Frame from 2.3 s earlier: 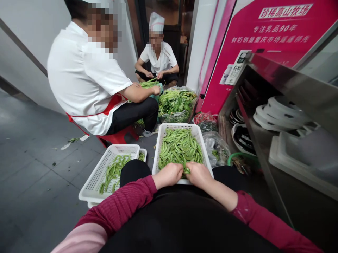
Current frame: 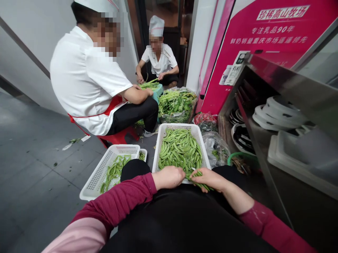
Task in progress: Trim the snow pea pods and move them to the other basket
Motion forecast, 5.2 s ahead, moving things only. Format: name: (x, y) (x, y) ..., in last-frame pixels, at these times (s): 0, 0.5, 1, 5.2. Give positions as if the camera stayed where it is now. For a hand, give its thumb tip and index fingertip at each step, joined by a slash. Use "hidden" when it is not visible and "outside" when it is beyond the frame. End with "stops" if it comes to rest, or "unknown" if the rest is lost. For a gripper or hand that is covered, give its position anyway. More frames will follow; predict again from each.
bunch of green snow pea pods: (200, 181) (200, 159) hidden hidden
left hand: (183, 180)/(181, 181) (184, 167)/(182, 173) (181, 167)/(180, 173) unknown
right hand: (192, 180)/(191, 181) (198, 150)/(198, 151) (186, 148)/(190, 148) unknown

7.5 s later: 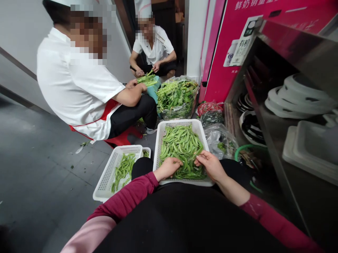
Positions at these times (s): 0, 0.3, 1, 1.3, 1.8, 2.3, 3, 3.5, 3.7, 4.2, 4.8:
bunch of green snow pea pods: hidden hidden hidden (195, 151) (193, 161) (204, 157) (190, 172) (219, 149) (201, 149) (200, 151) (197, 156)
left hand: (181, 165)/(184, 166) (187, 168)/(189, 173) (179, 168)/(183, 171) (180, 165)/(184, 166) (188, 159)/(189, 163) (182, 169)/(184, 172) (187, 171)/(185, 175) (181, 163)/(181, 169) (185, 163)/(181, 171) (185, 167)/(186, 170) (188, 163)/(190, 164)
right hand: (195, 157)/(194, 156) (194, 162)/(194, 156) (192, 147)/(194, 148) (194, 149)/(196, 150) (195, 161)/(195, 162) (197, 156)/(200, 157) (191, 171)/(192, 171) (212, 142)/(212, 145) (201, 150)/(204, 149) (201, 148)/(202, 149) (198, 154)/(202, 156)

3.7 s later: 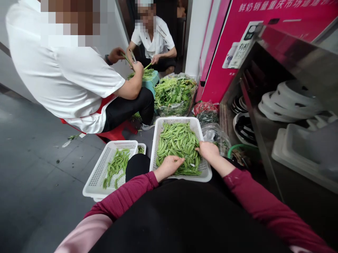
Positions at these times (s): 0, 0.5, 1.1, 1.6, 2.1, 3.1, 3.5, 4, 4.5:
bunch of green snow pea pods: (198, 146) (197, 149) (196, 152) (191, 158) (191, 164) (204, 146) (207, 150) (198, 160) (204, 153)
left hand: (183, 160)/(179, 167) (183, 163)/(184, 166) (187, 159)/(188, 160) (187, 166)/(186, 170) (184, 165)/(185, 162) (179, 158)/(177, 165) (181, 160)/(180, 165) (187, 158)/(187, 163) (183, 165)/(185, 170)
right hand: (198, 147)/(201, 147) (198, 145)/(199, 147) (197, 150)/(200, 153) (189, 156)/(192, 158) (193, 166)/(193, 166) (199, 149)/(200, 147) (201, 152)/(203, 153) (196, 162)/(196, 162) (199, 152)/(199, 154)

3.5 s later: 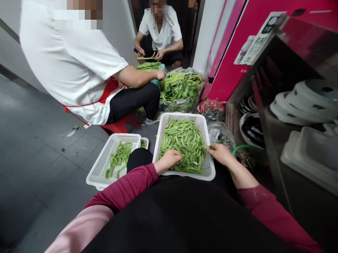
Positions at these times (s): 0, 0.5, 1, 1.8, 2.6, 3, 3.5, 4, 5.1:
bunch of green snow pea pods: (211, 148) (202, 157) (209, 151) (199, 156) (261, 153) (203, 156) (196, 159) (216, 152) (213, 152)
left hand: (184, 156)/(183, 161) (191, 155)/(191, 159) (186, 161)/(188, 166) (190, 155)/(186, 163) (233, 127)/(229, 129) (185, 151)/(183, 156) (189, 159)/(189, 164) (179, 158)/(180, 161) (196, 152)/(195, 158)
right hand: (205, 150)/(206, 151) (200, 159)/(199, 159) (204, 149)/(204, 151) (194, 155)/(197, 159) (269, 145)/(266, 147) (205, 158)/(203, 158) (194, 158)/(190, 157) (206, 151)/(203, 149) (206, 152)/(204, 153)

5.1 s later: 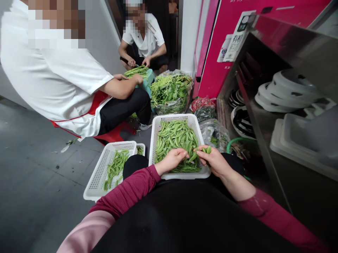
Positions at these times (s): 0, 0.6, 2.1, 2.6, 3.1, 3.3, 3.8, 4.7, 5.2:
bunch of green snow pea pods: (204, 150) (205, 150) (213, 147) (197, 150) (197, 159) (199, 157) (204, 155) (205, 142) (199, 155)
left hand: (188, 152)/(189, 158) (187, 155)/(185, 158) (178, 159)/(180, 164) (178, 160)/(182, 163) (188, 158)/(187, 163) (182, 161)/(182, 165) (189, 163)/(192, 167) (178, 158)/(172, 166) (183, 160)/(185, 163)
right hand: (197, 151)/(196, 152) (197, 151)/(197, 152) (203, 143)/(204, 146) (194, 153)/(195, 153) (193, 161)/(192, 160) (193, 157)/(193, 154) (196, 155)/(196, 152) (198, 145)/(200, 144) (191, 150)/(192, 152)

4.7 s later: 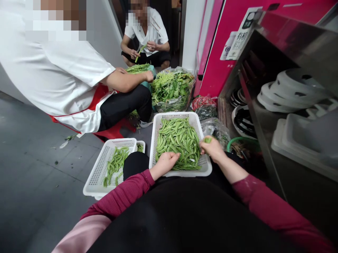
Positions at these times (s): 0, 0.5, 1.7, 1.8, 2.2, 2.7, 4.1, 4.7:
bunch of green snow pea pods: (206, 141) (200, 153) (206, 167) (198, 165) (210, 146) (191, 145) (206, 153) (195, 162)
left hand: (179, 156)/(173, 164) (184, 158)/(186, 161) (186, 165)/(184, 165) (186, 170)/(183, 170) (183, 161)/(177, 164) (185, 162)/(178, 166) (183, 159)/(189, 160) (189, 163)/(187, 167)
right hand: (199, 143)/(201, 142) (192, 148)/(193, 150) (197, 167)/(195, 168) (195, 174)/(195, 172) (205, 139)/(205, 142) (188, 145)/(191, 144) (199, 154)/(199, 152) (191, 165)/(191, 165)

